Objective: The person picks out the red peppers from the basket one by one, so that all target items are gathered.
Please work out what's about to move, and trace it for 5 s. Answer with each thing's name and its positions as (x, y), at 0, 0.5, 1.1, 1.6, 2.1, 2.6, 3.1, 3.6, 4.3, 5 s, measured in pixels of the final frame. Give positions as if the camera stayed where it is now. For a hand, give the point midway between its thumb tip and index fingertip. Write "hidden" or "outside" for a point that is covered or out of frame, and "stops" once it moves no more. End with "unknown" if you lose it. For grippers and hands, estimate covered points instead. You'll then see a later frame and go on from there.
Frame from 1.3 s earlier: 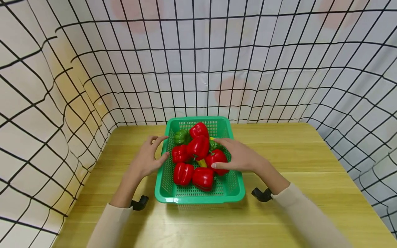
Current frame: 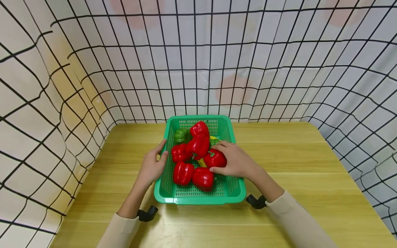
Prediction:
red bell pepper: (215, 159) (216, 156) (223, 147) (239, 133) (251, 130) stops
right hand: (213, 158) (216, 156) (226, 146) (244, 132) (255, 129) (255, 130) (256, 130) (255, 130) (259, 127) (234, 123)

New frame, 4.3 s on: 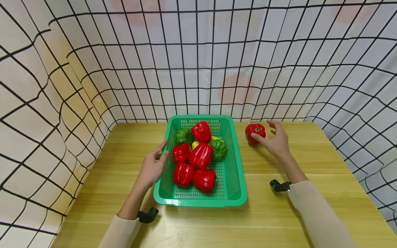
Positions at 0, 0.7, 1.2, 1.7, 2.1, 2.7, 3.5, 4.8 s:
red bell pepper: (201, 132) (201, 132) (201, 132) (201, 132) (201, 132) (199, 131) (210, 125) (258, 124)
right hand: (262, 127) (236, 124) (218, 117) (206, 119) (203, 122) (202, 129) (211, 121) (261, 121)

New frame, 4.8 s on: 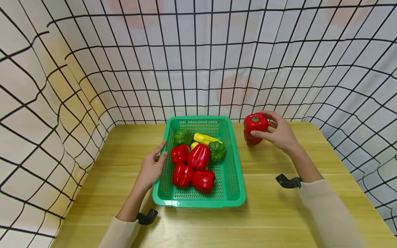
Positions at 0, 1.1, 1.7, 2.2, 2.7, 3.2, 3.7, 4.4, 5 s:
red bell pepper: (256, 125) (275, 133) (274, 134) stops
right hand: (259, 122) (278, 129) (277, 131) (278, 132) (277, 125) (249, 128) (221, 138) (198, 154) (199, 161)

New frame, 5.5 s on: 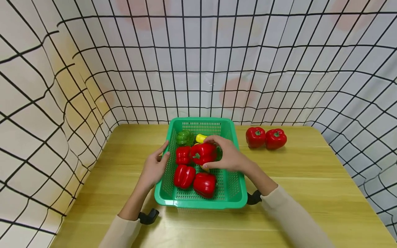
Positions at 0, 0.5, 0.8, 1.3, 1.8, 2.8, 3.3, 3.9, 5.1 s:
red bell pepper: (203, 153) (214, 149) (224, 148) (239, 143) (256, 142) (261, 151) stops
right hand: (206, 154) (217, 150) (225, 146) (240, 141) (258, 140) (264, 148) (264, 149) (267, 148) (232, 151)

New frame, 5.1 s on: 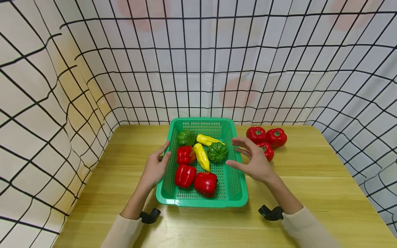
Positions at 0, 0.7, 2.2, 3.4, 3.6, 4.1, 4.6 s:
red bell pepper: (206, 184) (206, 184) (205, 179) (211, 158) (217, 156) (231, 151) (259, 144)
right hand: (233, 151) (205, 162) (205, 181) (209, 159) (213, 155) (230, 150) (258, 143)

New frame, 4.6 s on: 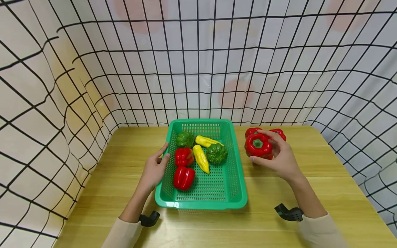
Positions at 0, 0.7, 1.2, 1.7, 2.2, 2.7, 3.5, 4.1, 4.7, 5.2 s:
red bell pepper: (259, 145) (285, 147) (287, 152) (283, 154) stops
right hand: (258, 144) (284, 144) (287, 148) (283, 151) (284, 150) (286, 139) (238, 136) (205, 127) (191, 140) (189, 147)

